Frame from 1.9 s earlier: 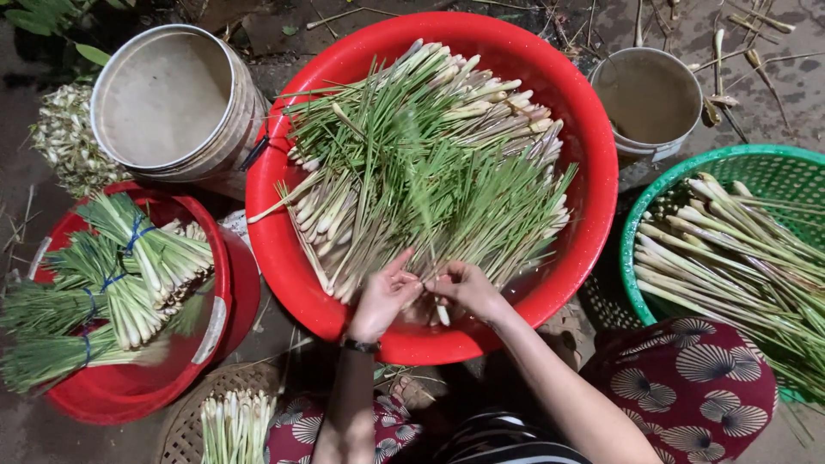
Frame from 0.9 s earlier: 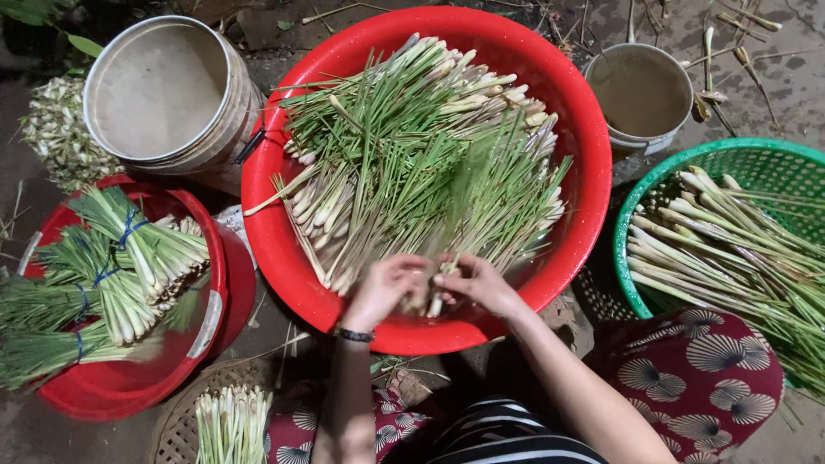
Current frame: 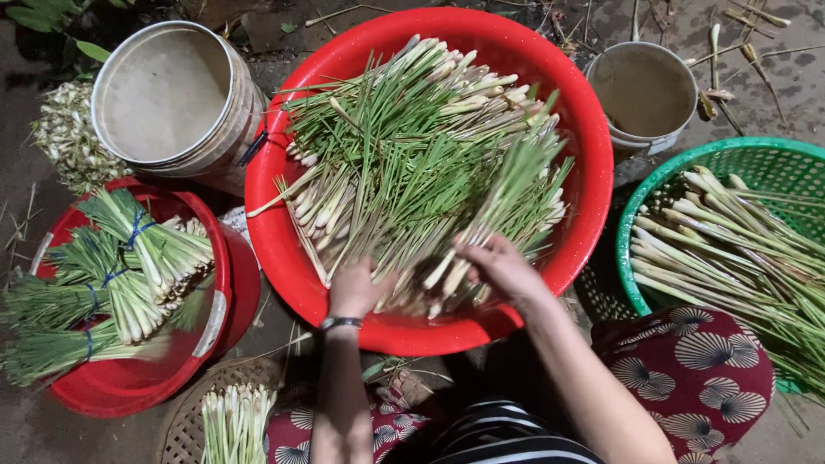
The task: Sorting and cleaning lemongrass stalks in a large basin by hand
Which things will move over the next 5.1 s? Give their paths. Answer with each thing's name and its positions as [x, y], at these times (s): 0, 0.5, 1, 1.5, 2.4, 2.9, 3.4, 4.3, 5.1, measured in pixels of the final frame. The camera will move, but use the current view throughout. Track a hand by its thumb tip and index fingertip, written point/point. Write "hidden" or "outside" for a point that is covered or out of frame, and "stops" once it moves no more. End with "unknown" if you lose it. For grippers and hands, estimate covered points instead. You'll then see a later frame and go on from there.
small bunch of lemongrass stalks: [496, 210] [529, 183] [462, 221] [532, 207] hidden hidden hidden hidden hidden
large bunch of lemongrass stalks: hidden hidden hidden hidden hidden hidden hidden [448, 225] [427, 234]
left hand: [398, 279]/[374, 273] [384, 275]/[366, 261] [374, 258]/[351, 218] [428, 272]/[426, 274] [520, 295]/[474, 249] [480, 267]/[471, 246] [482, 256]/[471, 238] [409, 272]/[377, 239] [405, 289]/[364, 271]
right hand: [454, 242]/[458, 250] [490, 229]/[488, 243] [443, 263]/[436, 262] [492, 243]/[484, 244] unknown

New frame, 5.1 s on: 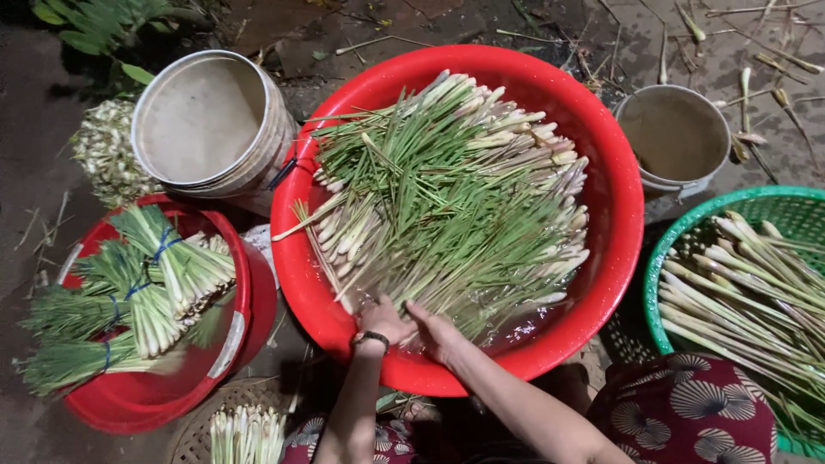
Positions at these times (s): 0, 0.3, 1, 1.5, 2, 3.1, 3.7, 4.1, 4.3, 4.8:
large bunch of lemongrass stalks: [445, 264] [436, 260] [438, 257] [407, 252] [332, 225] [415, 181] [425, 271] [456, 271] [449, 267] [427, 278]
left hand: [421, 320]/[380, 298] [417, 315]/[382, 301] [428, 302]/[398, 285] [360, 343]/[336, 266] [410, 274]/[396, 252] [405, 179]/[395, 172] [420, 251]/[421, 211] [404, 275]/[357, 219] [468, 310]/[455, 272] [439, 324]/[438, 288]
right hand: [406, 294]/[405, 317] [403, 289]/[404, 309] [431, 289]/[424, 297] [371, 310]/[341, 341] [388, 301]/[394, 235] [407, 243]/[436, 140] [483, 179]/[426, 202] [485, 206]/[441, 200] [463, 228]/[445, 216] [439, 221]/[444, 202]

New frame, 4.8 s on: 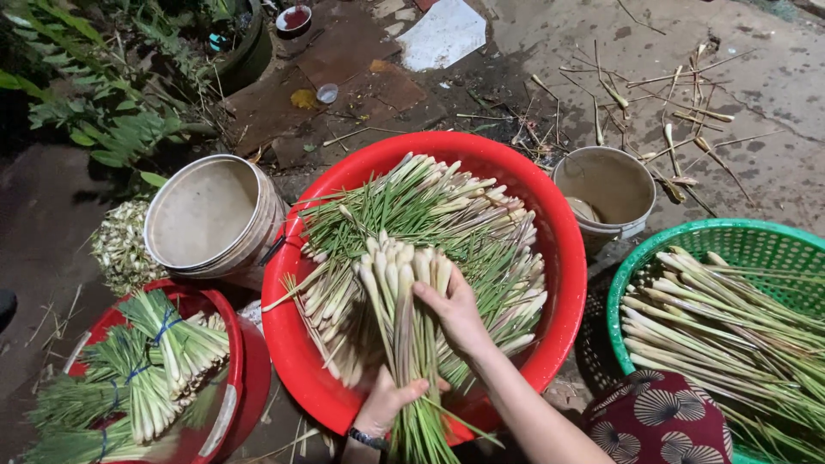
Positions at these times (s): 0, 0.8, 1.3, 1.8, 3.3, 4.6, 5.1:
large bunch of lemongrass stalks: [410, 342] [418, 319] [426, 359] [428, 343] [432, 352] stops
left hand: [425, 387]/[423, 351] [428, 364]/[403, 328] [413, 251]/[418, 217] [432, 352]/[361, 289] [395, 276]/[395, 261] [390, 280]/[384, 248] [416, 286]/[397, 285]
right hand: [415, 287]/[421, 269] [403, 308]/[431, 252] [427, 317]/[415, 316] [439, 315]/[421, 299] [434, 310]/[416, 301] [427, 318]/[413, 298] [415, 324]/[415, 296]

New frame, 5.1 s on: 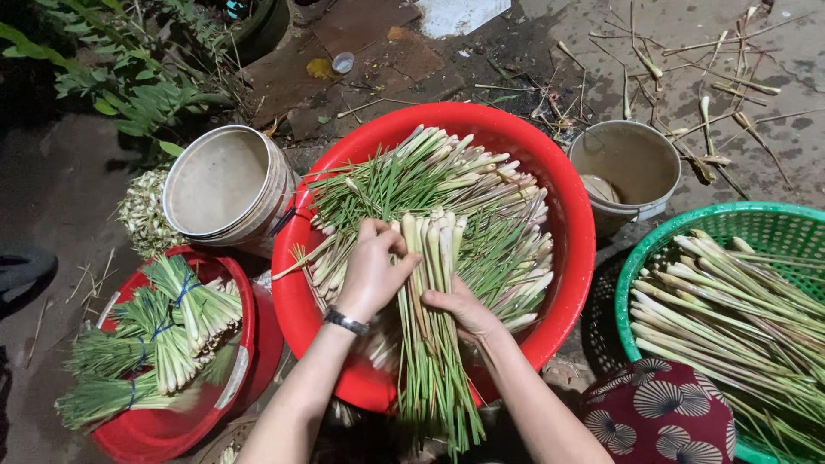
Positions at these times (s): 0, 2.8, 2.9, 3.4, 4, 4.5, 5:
large bunch of lemongrass stalks: [432, 322] outside outside [694, 279] stops
handful of lemongrass stalks: hidden hidden hidden hidden [399, 302] [415, 297] [391, 292]
right hand: [418, 296]/[420, 270] [732, 280]/[771, 241] [742, 281]/[777, 245] [667, 231]/[679, 224] [394, 341]/[400, 331] [416, 340]/[416, 322] [407, 344]/[406, 330]

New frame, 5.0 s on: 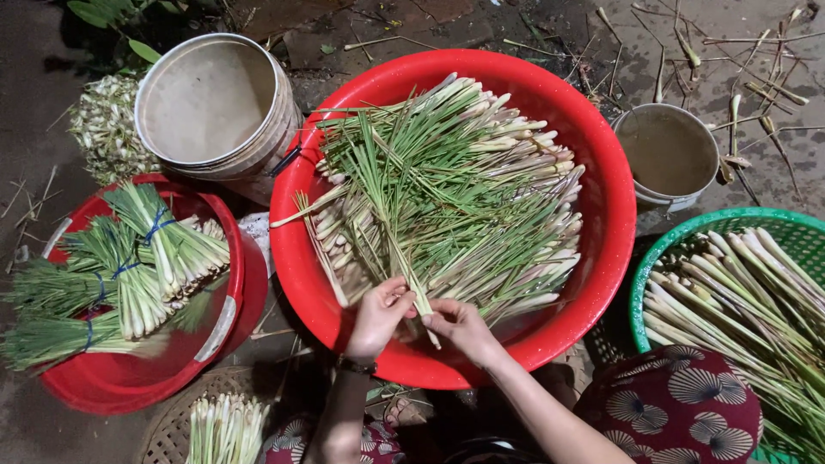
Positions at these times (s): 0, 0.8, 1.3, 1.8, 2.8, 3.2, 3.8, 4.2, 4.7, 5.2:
handful of lemongrass stalks: [405, 264] [451, 237] [389, 259] [434, 245] [465, 242] [436, 255] [523, 215] [574, 206] [552, 215] [552, 221]
left hand: [411, 297]/[410, 285] [380, 293]/[384, 295] [342, 294]/[344, 286] [395, 293]/[389, 288] [434, 318]/[425, 300] [418, 308]/[410, 291] [411, 320]/[403, 312] [273, 323]/[285, 314] [369, 293]/[365, 292] [358, 327]/[355, 325]
right hand: [420, 321]/[418, 305] [436, 284]/[439, 276] [394, 321]/[406, 305] [443, 304]/[441, 295] [443, 271]/[443, 274] [423, 289]/[430, 287] [497, 253]/[503, 244] [530, 246]/[529, 235] [515, 251]/[519, 244] [513, 255]/[515, 249]

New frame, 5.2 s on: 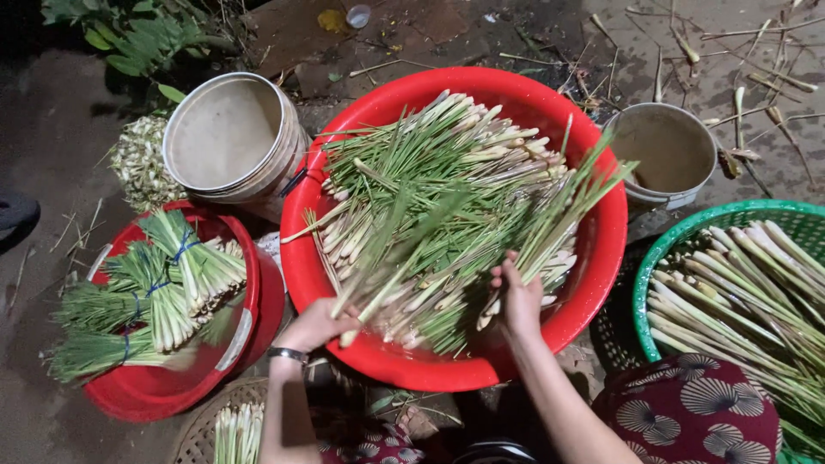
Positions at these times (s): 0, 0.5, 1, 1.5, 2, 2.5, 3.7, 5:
handful of lemongrass stalks: [548, 226] [553, 236] [515, 249] [518, 257] [511, 236] [498, 235] [466, 240] [456, 224]
few thin lemongrass stalks: [387, 264] [418, 170] [317, 91] hidden hidden hidden hidden hidden
left hand: [359, 323]/[358, 322] [380, 195]/[390, 187] [321, 167]/[318, 157] [393, 258]/[398, 256] [393, 267]/[371, 248] [381, 274]/[371, 252] [368, 244]/[368, 229] [404, 256]/[400, 243]
right hand: [510, 258]/[513, 253] [511, 264]/[514, 256] [472, 281]/[484, 266] [476, 268]/[462, 267] [482, 262]/[471, 259] [473, 263]/[463, 256] [441, 266]/[433, 257] [418, 274]/[430, 253]

